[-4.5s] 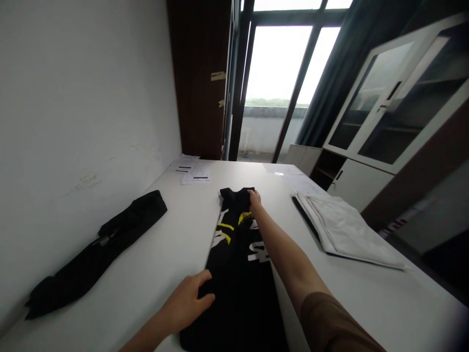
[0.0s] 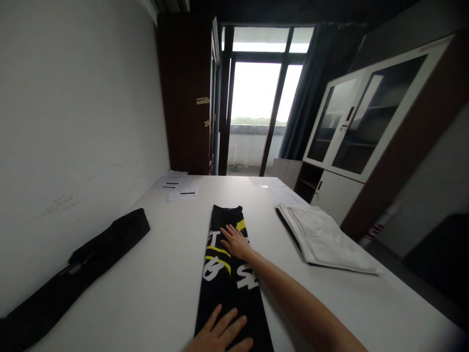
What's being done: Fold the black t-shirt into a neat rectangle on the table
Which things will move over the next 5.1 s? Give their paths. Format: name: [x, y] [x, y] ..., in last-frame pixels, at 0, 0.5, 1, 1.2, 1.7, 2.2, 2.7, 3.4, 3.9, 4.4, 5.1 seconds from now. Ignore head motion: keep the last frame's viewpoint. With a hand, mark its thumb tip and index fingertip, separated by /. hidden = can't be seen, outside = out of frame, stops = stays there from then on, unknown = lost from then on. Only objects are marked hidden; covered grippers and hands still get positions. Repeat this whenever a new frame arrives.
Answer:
black printed t-shirt: [231, 274] [231, 287] [230, 288] [230, 288] [231, 295] [232, 292] [232, 290] [236, 309] [239, 345] [223, 293] [221, 289]
left hand: outside/[252, 343] [227, 350]/[242, 316] [226, 328]/[234, 299] [213, 311]/[221, 289] [197, 351]/[214, 311] outside [208, 349]/[227, 346] outside [214, 304]/[222, 310] [203, 241]/[210, 244] [206, 236]/[206, 238]
right hand: [222, 241]/[222, 228] [221, 239]/[222, 227] [221, 237]/[221, 226] [222, 236]/[221, 226] [267, 304]/[254, 291] outside outside outside [261, 304]/[249, 318] unknown

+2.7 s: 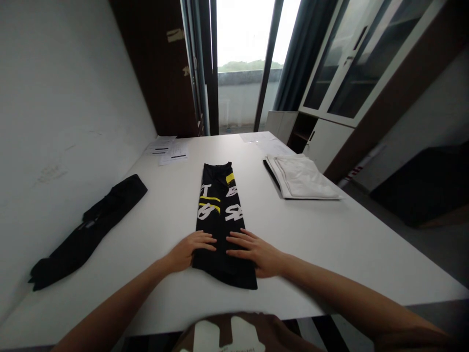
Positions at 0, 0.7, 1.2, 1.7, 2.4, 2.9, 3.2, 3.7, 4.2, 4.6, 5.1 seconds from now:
black printed t-shirt: [221, 220] [221, 228] [225, 248] [217, 225] [216, 224] [214, 223] [213, 216] [217, 208] stops
left hand: [204, 253]/[217, 250] [207, 262]/[219, 262] [204, 227]/[213, 231] [195, 191]/[202, 193] [199, 188]/[199, 189] [194, 192]/[194, 187] [194, 189]/[196, 183] [227, 218]/[229, 207] [213, 210]/[210, 199] [206, 204]/[202, 195] [234, 239]/[240, 223]
right hand: [245, 271]/[226, 253] [245, 264]/[233, 262] [239, 222]/[232, 233] unknown

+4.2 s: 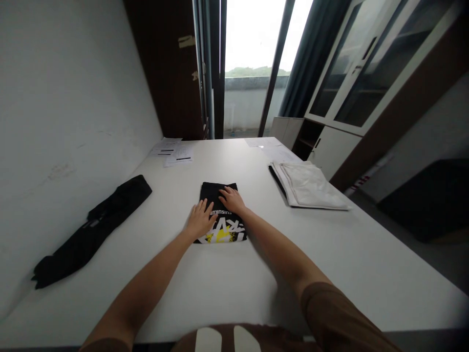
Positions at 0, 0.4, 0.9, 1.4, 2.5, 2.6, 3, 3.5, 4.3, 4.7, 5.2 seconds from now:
black printed t-shirt: [220, 212] [220, 212] [220, 212] [220, 212] [220, 212] [220, 213] [219, 213] [220, 213] [220, 213] [222, 216] [223, 225]
left hand: [217, 215]/[215, 203] [211, 209]/[206, 199] [239, 246]/[245, 230] [240, 245]/[247, 232] [212, 213]/[209, 202] [212, 213]/[210, 202] [212, 213]/[210, 202] [203, 207]/[205, 200] [205, 208]/[207, 205] [208, 213]/[211, 212] [201, 219]/[205, 219]
right hand: [221, 196]/[220, 190] [227, 193]/[229, 185] [235, 187]/[233, 183] [231, 192]/[230, 187] [225, 196]/[224, 188] [228, 193]/[228, 185] [227, 211]/[224, 196] [226, 227]/[218, 212] [225, 224]/[219, 211] [226, 225]/[222, 218] [226, 236]/[224, 232]

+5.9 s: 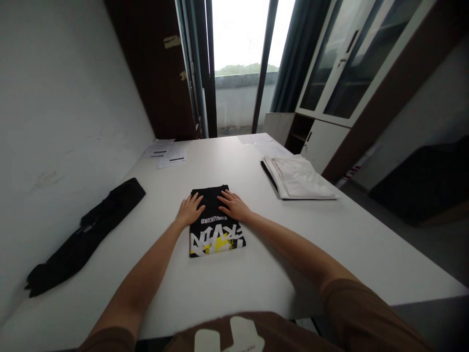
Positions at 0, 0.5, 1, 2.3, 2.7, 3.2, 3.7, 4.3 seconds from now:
left hand: [205, 206]/[203, 196] [202, 201]/[201, 192] [194, 199]/[193, 192] [199, 202]/[197, 194] [199, 202]/[197, 194] [207, 195]/[204, 188] [212, 201]/[210, 191] [221, 226]/[226, 213]
right hand: [220, 208]/[218, 197] [217, 201]/[214, 190] [216, 195]/[216, 186] [211, 200]/[209, 189] [211, 198]/[209, 188] [215, 195]/[214, 187] [216, 194]/[216, 186] [219, 193]/[217, 186]

